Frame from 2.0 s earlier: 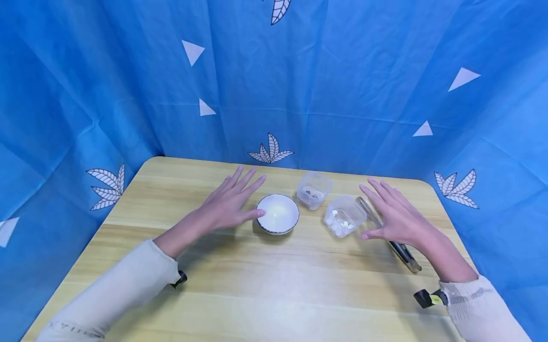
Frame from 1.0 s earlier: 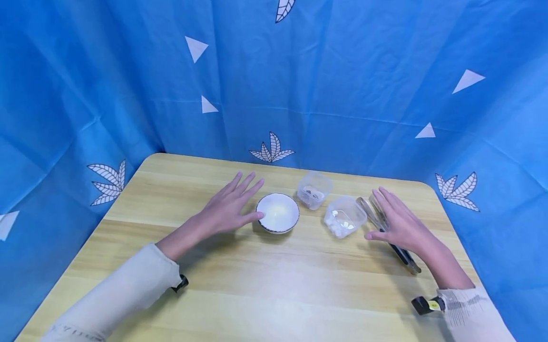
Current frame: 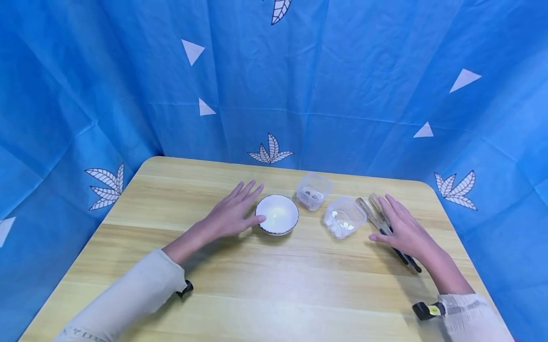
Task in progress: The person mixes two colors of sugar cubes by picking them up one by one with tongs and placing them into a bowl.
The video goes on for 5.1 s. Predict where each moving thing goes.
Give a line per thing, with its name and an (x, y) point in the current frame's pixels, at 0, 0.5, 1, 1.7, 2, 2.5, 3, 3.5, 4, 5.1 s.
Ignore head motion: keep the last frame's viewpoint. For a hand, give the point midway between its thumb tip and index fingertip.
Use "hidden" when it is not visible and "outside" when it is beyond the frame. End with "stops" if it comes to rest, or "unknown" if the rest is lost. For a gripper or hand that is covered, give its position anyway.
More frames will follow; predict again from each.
metal tongs: (390, 236) (390, 236) (390, 236) (391, 236) (392, 236) (392, 236) (397, 234) (401, 229) (406, 225) (409, 216)
right hand: (372, 217) (376, 221) (377, 224) (379, 227) (380, 227) (381, 229) (384, 228) (392, 218) (394, 214) (392, 205)

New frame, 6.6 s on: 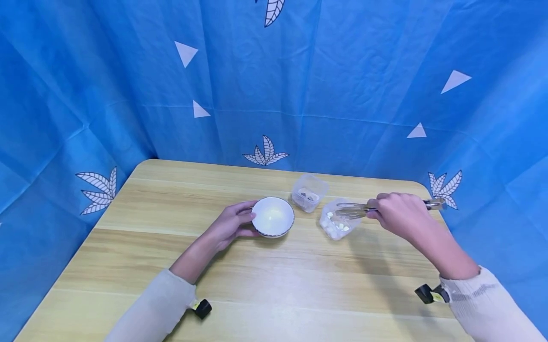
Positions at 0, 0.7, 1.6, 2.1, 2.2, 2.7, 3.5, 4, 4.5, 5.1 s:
metal tongs: (390, 206) (380, 206) (376, 209) (376, 209) (377, 209) (380, 211) (383, 215) (384, 213) (378, 208) (351, 206)
white sugar cube: hidden hidden hidden hidden hidden (336, 216) (335, 211) (335, 204) (326, 198) (303, 198)
right hand: (367, 214) (362, 215) (362, 217) (361, 217) (361, 216) (361, 216) (363, 215) (364, 212) (355, 207) (329, 206)

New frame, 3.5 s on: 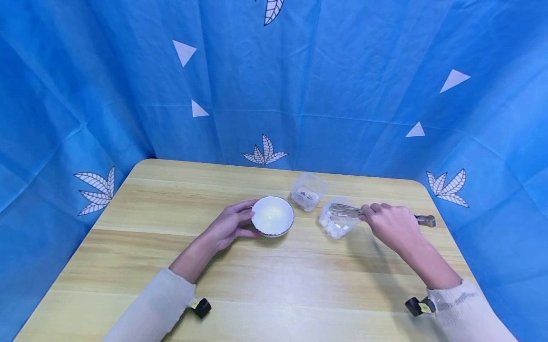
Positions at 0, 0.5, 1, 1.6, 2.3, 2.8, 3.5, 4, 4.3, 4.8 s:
metal tongs: (382, 215) (384, 213) (377, 208) (351, 206) (333, 210) (333, 211) (338, 208) (359, 202) (374, 200) (381, 199)
white sugar cube: (334, 211) (335, 203) (326, 198) (302, 198) (286, 208) (286, 209) (274, 220) stops
right hand: (362, 215) (364, 212) (354, 207) (329, 206) (314, 210) (313, 210) (317, 208) (340, 203) (352, 200) (361, 202)

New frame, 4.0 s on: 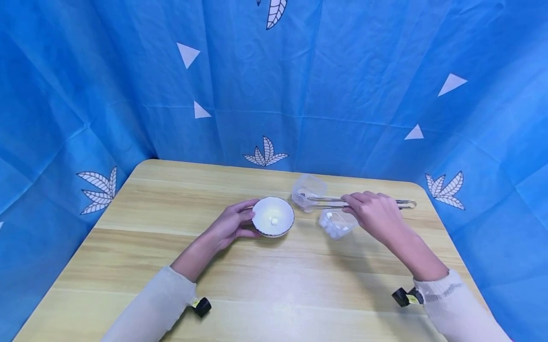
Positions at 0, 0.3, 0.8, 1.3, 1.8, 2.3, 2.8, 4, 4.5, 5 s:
metal tongs: (359, 202) (374, 200) (380, 200) (373, 198) (367, 198) (362, 199) (360, 197) (360, 199) (364, 200) (369, 199)
right hand: (340, 203) (352, 201) (360, 203) (361, 200) (357, 200) (352, 202) (352, 202) (351, 205) (356, 205) (360, 203)

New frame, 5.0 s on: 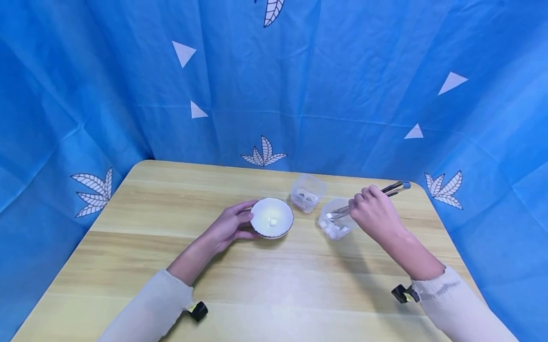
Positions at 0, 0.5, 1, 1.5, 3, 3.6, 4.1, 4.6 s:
metal tongs: (369, 199) (386, 197) (372, 197) (341, 200) (352, 201) (378, 201) stops
white sugar cube: (329, 216) (334, 208) (318, 205) (292, 212) (271, 227) stops
right hand: (359, 203) (371, 199) (356, 196) (325, 201) (333, 199) (361, 197) (366, 202) (362, 205)

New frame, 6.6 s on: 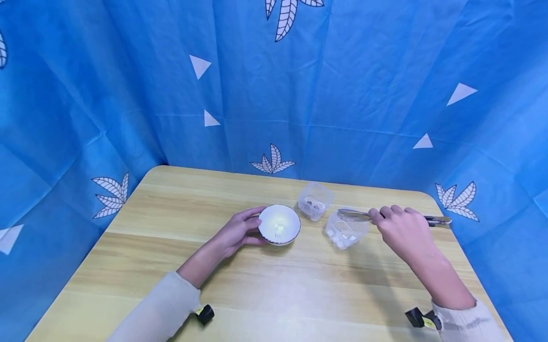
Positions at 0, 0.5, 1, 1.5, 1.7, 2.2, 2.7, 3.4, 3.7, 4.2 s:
metal tongs: (394, 218) (388, 214) (351, 218) (335, 221) (335, 220) (343, 214) (370, 212) (398, 213) (403, 211) (395, 208)
white sugar cube: (342, 216) (331, 205) (299, 216) (288, 223) (286, 226) (284, 230) stops
right hand: (375, 215) (365, 212) (329, 216) (317, 221) (316, 219) (321, 209) (348, 212) (373, 212) (378, 210) (372, 212)

